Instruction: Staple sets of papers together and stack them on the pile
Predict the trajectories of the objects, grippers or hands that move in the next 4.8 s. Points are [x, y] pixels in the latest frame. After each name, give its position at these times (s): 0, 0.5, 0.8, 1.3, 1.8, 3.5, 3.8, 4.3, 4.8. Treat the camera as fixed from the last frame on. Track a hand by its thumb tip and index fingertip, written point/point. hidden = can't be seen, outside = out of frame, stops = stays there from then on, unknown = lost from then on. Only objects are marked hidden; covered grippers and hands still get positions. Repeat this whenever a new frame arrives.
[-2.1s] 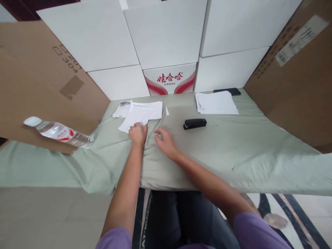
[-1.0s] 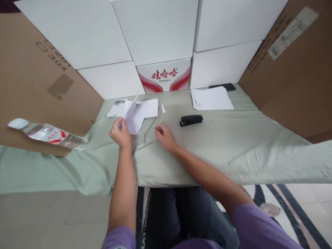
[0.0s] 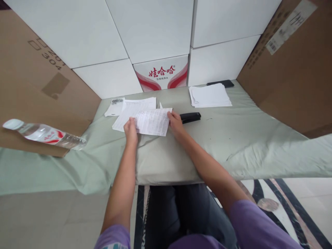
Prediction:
set of printed white paper sheets: [151, 122] [147, 118] [148, 114] [166, 124] [158, 125] [164, 124] [161, 121] [162, 122] [166, 120]
left hand: [132, 117]/[137, 123] [134, 118]/[135, 112] [138, 118]/[137, 110] [141, 125]/[148, 117] [137, 124]/[142, 119] unknown
right hand: [167, 110]/[163, 113] [163, 115]/[157, 117] [159, 118]/[156, 115] [179, 118]/[177, 120] [173, 123]/[170, 124] [180, 118]/[178, 122] [178, 119]/[175, 122] [178, 120]/[175, 123] [181, 117]/[179, 120]

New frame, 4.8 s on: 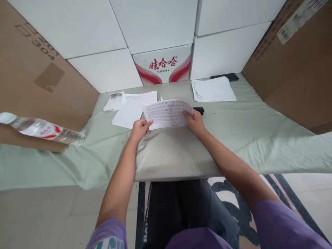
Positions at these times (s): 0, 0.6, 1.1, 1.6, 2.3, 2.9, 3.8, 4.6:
set of printed white paper sheets: [168, 114] [167, 123] [163, 121] [137, 114] [178, 131] [191, 143] [190, 142] [195, 136]
left hand: [154, 123]/[153, 124] [150, 119]/[149, 119] [144, 115]/[144, 114] [151, 118]/[156, 120] [156, 117]/[160, 119] [178, 128]/[177, 127] [173, 127]/[174, 128] [178, 132]/[176, 132]
right hand: [184, 111]/[181, 115] [183, 111]/[181, 112] [177, 120]/[175, 121] [176, 120]/[169, 109] [187, 127]/[184, 125] [196, 122]/[200, 127] [197, 126]/[191, 125] [213, 127]/[204, 125]

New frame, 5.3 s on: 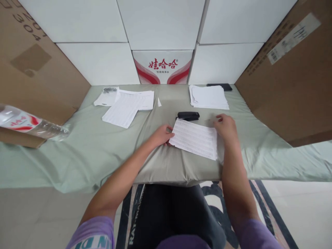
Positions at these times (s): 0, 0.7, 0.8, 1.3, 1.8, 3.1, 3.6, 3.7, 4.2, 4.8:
set of printed white paper sheets: [195, 139] [189, 138] [189, 138] [188, 139] [188, 137] hidden [207, 94] stops
left hand: [174, 134]/[174, 131] [175, 134]/[174, 130] [175, 134]/[174, 130] [175, 134]/[174, 129] [175, 134]/[175, 131] [181, 140]/[181, 140] [180, 137]/[180, 139] [175, 130]/[174, 131] [134, 115]/[127, 109] [134, 114]/[133, 115]
right hand: [216, 121]/[214, 117] [179, 105]/[175, 103] [179, 106]/[174, 103] [178, 105]/[174, 104] [183, 98]/[177, 98] unknown

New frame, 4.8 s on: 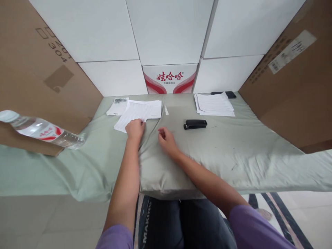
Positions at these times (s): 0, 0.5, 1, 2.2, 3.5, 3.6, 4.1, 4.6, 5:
set of printed white paper sheets: [131, 114] [131, 114] [131, 114] [139, 114] [169, 117] stops
left hand: [143, 123]/[142, 124] [144, 122]/[133, 117] [146, 124]/[135, 119] [139, 118]/[138, 117] [144, 124]/[140, 121] [144, 125]/[137, 120] [144, 124]/[135, 117] [140, 122]/[137, 118] [136, 121]/[135, 120]
right hand: [159, 135]/[158, 132] [159, 135]/[157, 132] [159, 135]/[157, 132] [158, 134]/[157, 131] [173, 123]/[170, 121] stops

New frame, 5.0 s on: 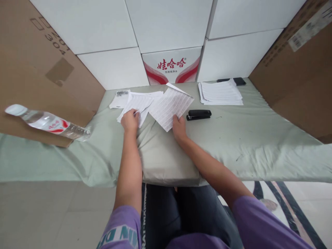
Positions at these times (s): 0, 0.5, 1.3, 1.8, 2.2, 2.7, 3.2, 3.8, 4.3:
set of printed white paper sheets: [170, 107] [168, 111] [159, 112] [162, 109] [181, 114] [181, 116] [182, 116] [180, 114] [178, 104]
left hand: [138, 113]/[137, 112] [154, 109]/[154, 109] [150, 107]/[151, 107] [147, 105]/[143, 102] [167, 117]/[167, 111] [164, 113]/[164, 111] [164, 112]/[167, 111] [165, 116]/[166, 117] [162, 113]/[165, 112]
right hand: [174, 114]/[172, 111] [171, 113]/[168, 116] [169, 113]/[166, 113] [175, 115]/[173, 110] [194, 123]/[191, 119] [199, 113]/[194, 117] [198, 114]/[194, 115] [195, 116]/[191, 114] [197, 114]/[192, 114]

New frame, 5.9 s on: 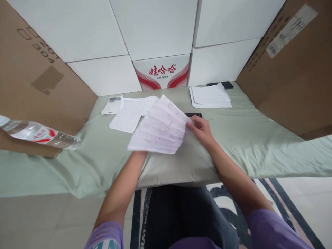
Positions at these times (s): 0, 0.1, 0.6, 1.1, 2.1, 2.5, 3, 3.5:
set of printed white paper sheets: [161, 127] [167, 121] [174, 121] [176, 126] [177, 124] [178, 123] [180, 127] [183, 133]
left hand: [161, 124]/[159, 123] [151, 116]/[158, 121] [153, 116]/[155, 118] [162, 121]/[162, 121] [164, 123]/[163, 117] [163, 121]/[164, 121] [165, 122]/[165, 121] [167, 122]/[166, 128]
right hand: [187, 123]/[186, 125] [191, 120]/[190, 121] [193, 114]/[189, 111] [186, 124]/[187, 113] [197, 115]/[194, 111] [196, 121]/[191, 119] [195, 118]/[193, 120] [202, 122]/[202, 128]

